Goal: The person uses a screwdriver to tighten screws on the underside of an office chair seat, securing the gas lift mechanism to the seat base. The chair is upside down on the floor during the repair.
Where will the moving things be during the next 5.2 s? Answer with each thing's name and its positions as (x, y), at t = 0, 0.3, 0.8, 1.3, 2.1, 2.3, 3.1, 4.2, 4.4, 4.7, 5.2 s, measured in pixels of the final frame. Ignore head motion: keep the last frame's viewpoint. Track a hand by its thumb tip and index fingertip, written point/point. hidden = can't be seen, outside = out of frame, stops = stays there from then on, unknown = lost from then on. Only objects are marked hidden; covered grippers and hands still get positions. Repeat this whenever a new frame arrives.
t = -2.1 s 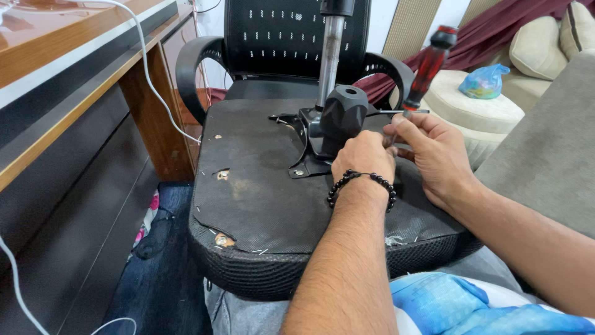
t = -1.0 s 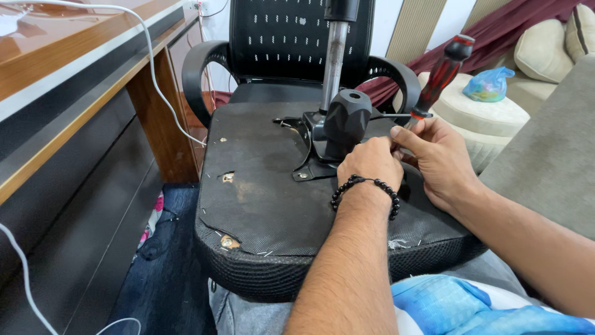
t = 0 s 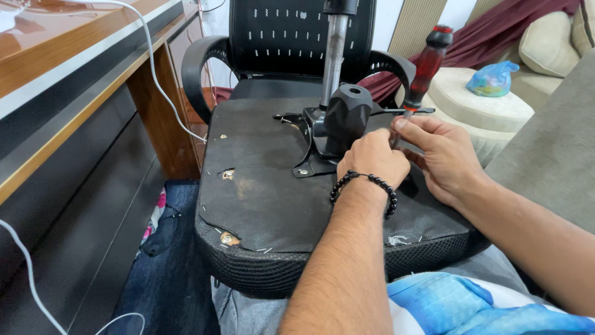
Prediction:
red and black screwdriver: (420, 84) (436, 89) (411, 84) (414, 85) (434, 90) (407, 88) (418, 89) (415, 90) (415, 90) (423, 89) (414, 90)
right hand: (405, 123)/(401, 127) (403, 124)/(416, 127) (404, 122)/(399, 123) (398, 124)/(395, 126) (401, 126)/(404, 123) (406, 126)/(393, 125) (402, 125)/(390, 127) (398, 128)/(402, 128) (403, 130)/(393, 126) (398, 126)/(403, 130) (401, 127)/(403, 126)

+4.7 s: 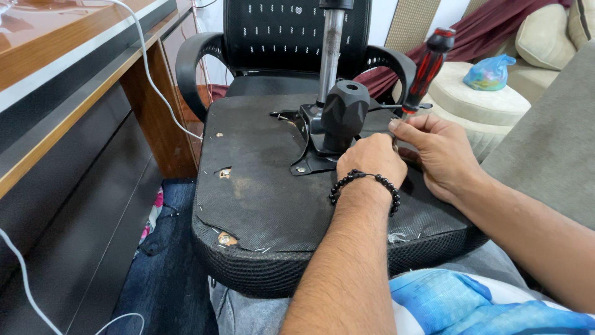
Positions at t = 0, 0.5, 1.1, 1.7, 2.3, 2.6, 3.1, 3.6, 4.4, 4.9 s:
red and black screwdriver: (420, 85) (411, 85) (416, 84) (417, 85) (421, 85) (425, 84) (432, 87) (419, 82) stops
right hand: (395, 122)/(400, 126) (398, 123)/(400, 122) (400, 119)/(387, 120) (396, 121)/(389, 122) (405, 115)/(394, 123) (399, 125)/(399, 118) (401, 121)/(404, 121) (401, 124)/(402, 118) (403, 118)/(412, 112) (401, 119)/(397, 117)

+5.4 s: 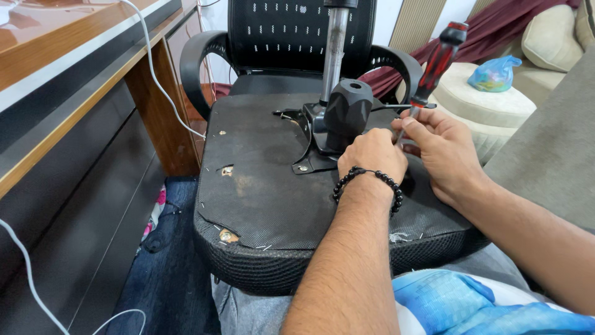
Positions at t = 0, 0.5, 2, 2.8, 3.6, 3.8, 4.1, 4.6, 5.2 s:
red and black screwdriver: (427, 82) (431, 83) (405, 81) (429, 85) (425, 83) (415, 83) (429, 86) (425, 86) (416, 83)
left hand: (400, 146)/(395, 142) (403, 148)/(392, 146) (401, 149)/(390, 149) (406, 145)/(392, 150) (401, 145)/(393, 148) (400, 142)/(389, 153) (406, 144)/(391, 148) stops
right hand: (407, 119)/(403, 118) (403, 123)/(415, 114) (401, 124)/(387, 123) (397, 120)/(404, 123) (408, 124)/(398, 119) (404, 124)/(394, 125) (401, 123)/(400, 125) (397, 123)/(407, 129) (396, 119)/(393, 112)

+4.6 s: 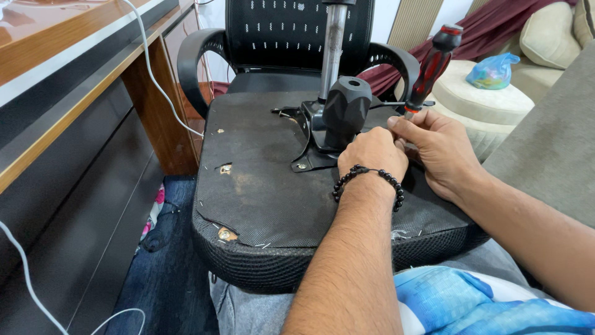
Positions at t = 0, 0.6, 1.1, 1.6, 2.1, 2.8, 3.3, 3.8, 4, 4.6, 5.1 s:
red and black screwdriver: (423, 84) (415, 80) (422, 81) (431, 83) (409, 80) (429, 83) (416, 80) (429, 81) (428, 80) (423, 79) (415, 77)
right hand: (396, 120)/(406, 127) (394, 117)/(391, 110) (402, 119)/(413, 103) (406, 114)/(409, 103) (402, 113)/(416, 88) (399, 115)/(395, 110) (400, 118)/(394, 123) (403, 121)/(400, 118) (402, 123)/(408, 103) (402, 115)/(408, 118) (403, 113)/(396, 119)

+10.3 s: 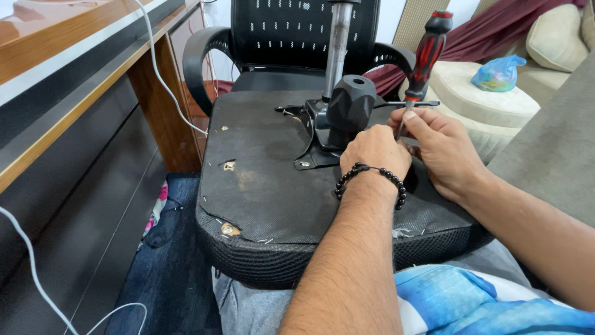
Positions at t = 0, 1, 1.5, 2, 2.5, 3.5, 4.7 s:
red and black screwdriver: (419, 76) (413, 78) (416, 76) (439, 78) (434, 83) (430, 78) (467, 88)
left hand: (405, 147)/(390, 147) (408, 144)/(390, 148) (409, 154)/(396, 149) (403, 153)/(396, 145) (399, 148)/(396, 144) (403, 144)/(393, 145) (422, 135)/(412, 137)
right hand: (407, 115)/(394, 120) (397, 122)/(404, 123) (404, 122)/(391, 119) (409, 119)/(404, 113) (402, 120)/(408, 122) (401, 116)/(410, 123) (421, 111)/(410, 127)

